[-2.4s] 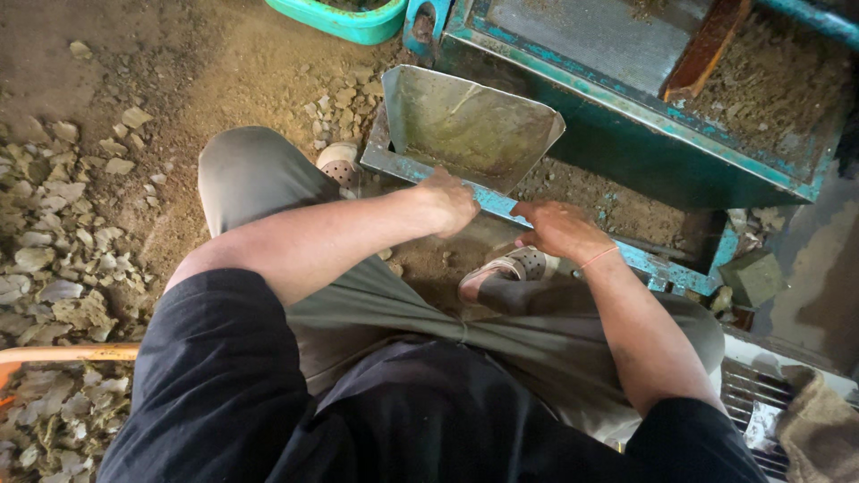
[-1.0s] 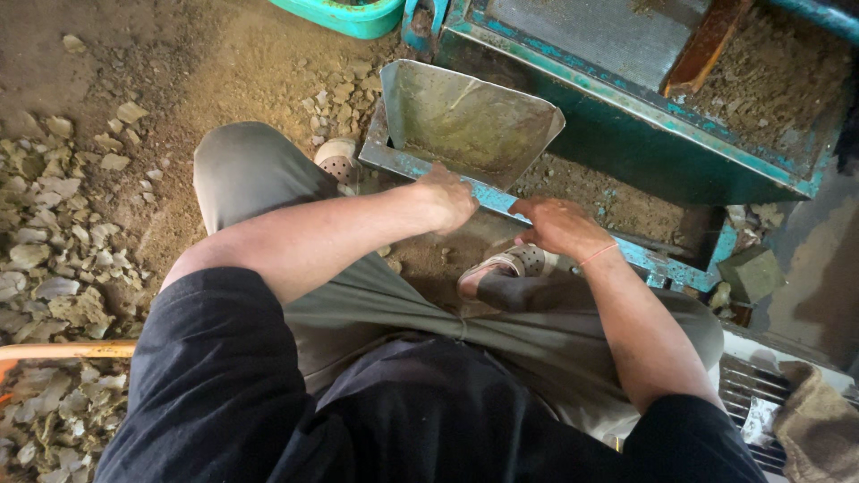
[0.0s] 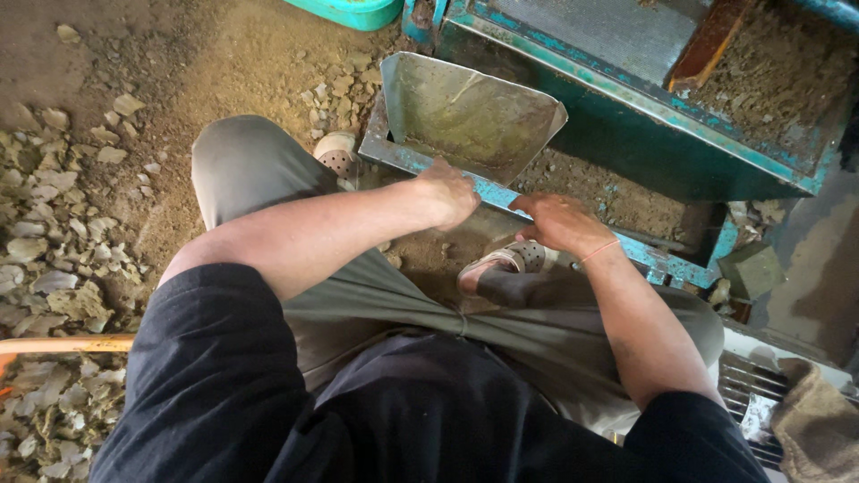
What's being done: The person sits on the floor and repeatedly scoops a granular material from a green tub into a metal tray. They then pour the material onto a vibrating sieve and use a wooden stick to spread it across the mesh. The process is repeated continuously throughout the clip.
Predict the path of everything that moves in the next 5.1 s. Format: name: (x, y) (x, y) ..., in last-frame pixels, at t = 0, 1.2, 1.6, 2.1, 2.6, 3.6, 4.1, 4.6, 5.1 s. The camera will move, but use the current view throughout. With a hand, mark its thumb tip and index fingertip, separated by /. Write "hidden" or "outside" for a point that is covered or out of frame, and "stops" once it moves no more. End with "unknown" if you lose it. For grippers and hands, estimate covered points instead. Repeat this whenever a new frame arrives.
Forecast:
left hand: (447, 217)/(459, 206) (441, 222)/(463, 204) (439, 226)/(461, 204) (441, 223)/(461, 203) (446, 219)/(462, 206) (449, 219)/(460, 210) (453, 222)/(461, 215) (477, 228)/(502, 199) (459, 233)/(487, 203)
right hand: (519, 239)/(511, 207) (520, 238)/(508, 205) (520, 237)/(507, 204) (520, 238)/(507, 205) (519, 239)/(507, 205) (521, 239)/(506, 207) (521, 243)/(504, 210) (539, 224)/(538, 216) (527, 234)/(530, 209)

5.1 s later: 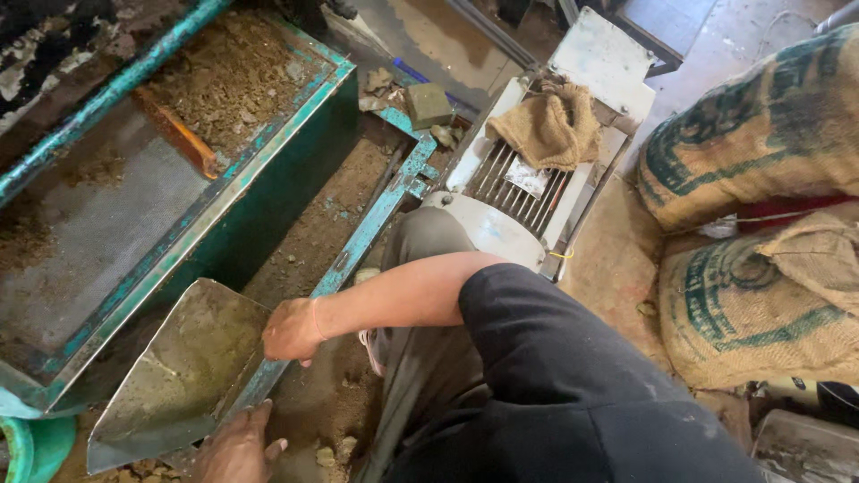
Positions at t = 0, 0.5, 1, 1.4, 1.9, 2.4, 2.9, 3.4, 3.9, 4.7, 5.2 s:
wooden scraper stick: (176, 130) (176, 130) (193, 161) (186, 139) outside (65, 235) (147, 157) (26, 324) (173, 146) hidden hidden
left hand: (281, 447)/(263, 400) (276, 464)/(260, 420) (277, 435)/(277, 416) (296, 444)/(289, 423) (299, 449)/(291, 421) (308, 446)/(303, 423) (306, 429)/(303, 419) (306, 446)/(299, 420) (342, 425)/(323, 411) (339, 404)/(331, 405) (327, 461)/(328, 450)
right hand: (307, 365)/(283, 355) (293, 371)/(269, 359) (207, 173)/(224, 161) (163, 167)/(203, 159) outside (44, 252)/(84, 240) (117, 177)/(151, 172) (15, 322)/(51, 307) (185, 162)/(226, 134) (290, 415)/(273, 382) (292, 429)/(276, 401)

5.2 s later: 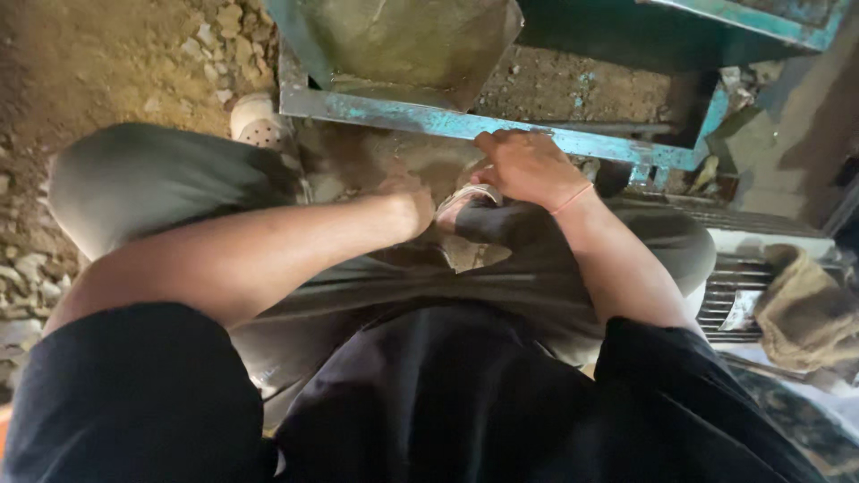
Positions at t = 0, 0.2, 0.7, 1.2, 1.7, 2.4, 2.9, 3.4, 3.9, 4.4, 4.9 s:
right hand: (473, 179)/(485, 150) (479, 181)/(488, 149) (478, 189)/(486, 159) (472, 198)/(482, 167) (471, 197)/(476, 165) stops

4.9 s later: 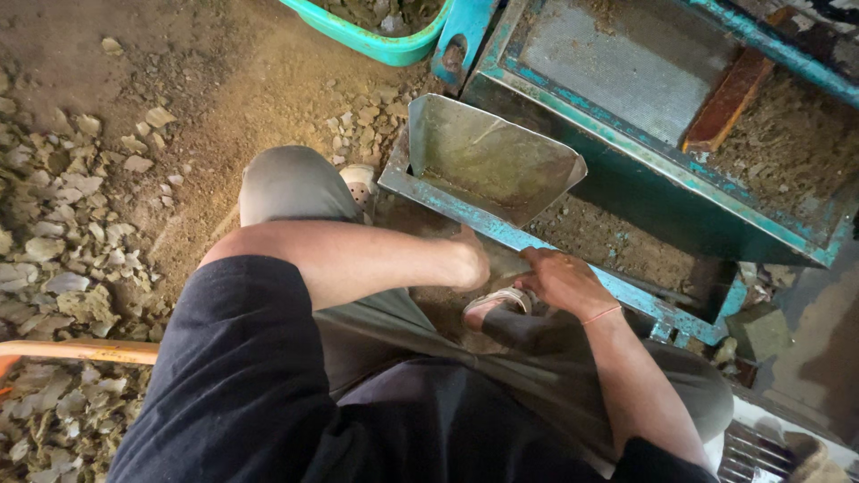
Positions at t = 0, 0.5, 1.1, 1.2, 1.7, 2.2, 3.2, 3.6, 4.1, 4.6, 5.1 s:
left hand: (451, 287)/(462, 275) (451, 286)/(464, 274) (450, 285)/(462, 273) (449, 284)/(461, 274) (451, 283)/(462, 274) (453, 283)/(461, 275) (448, 281)/(457, 270) (465, 275)/(461, 274) (462, 265)/(475, 251) (470, 247)/(491, 224) (475, 235)/(493, 209)
right hand: (516, 283)/(523, 257) (516, 282)/(522, 257) (517, 283)/(523, 258) (517, 283)/(524, 258) (517, 282)/(522, 254) (515, 281)/(522, 254) (515, 280)/(522, 254) (525, 278)/(530, 254) (531, 267)/(537, 265) (533, 271)/(544, 255) (550, 268)/(562, 253)

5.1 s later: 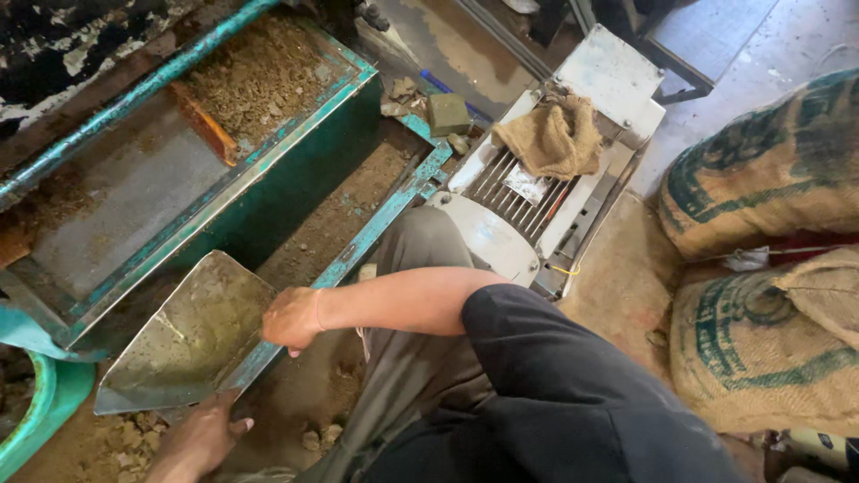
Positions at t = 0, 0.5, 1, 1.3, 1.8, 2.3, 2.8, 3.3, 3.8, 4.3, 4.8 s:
left hand: (249, 423)/(234, 389) (252, 439)/(236, 403) (257, 421)/(239, 391) (247, 423)/(226, 395) (251, 437)/(244, 432) (243, 429)/(242, 419) (245, 442)/(244, 423) (253, 434)/(250, 413) (251, 438)/(248, 418) (248, 430)/(248, 416) (250, 437)/(249, 417)
right hand: (298, 357)/(289, 337) (297, 360)/(286, 341) (294, 371)/(275, 351) (306, 369)/(287, 347) (296, 406)/(277, 390) (288, 414)/(268, 396) stops

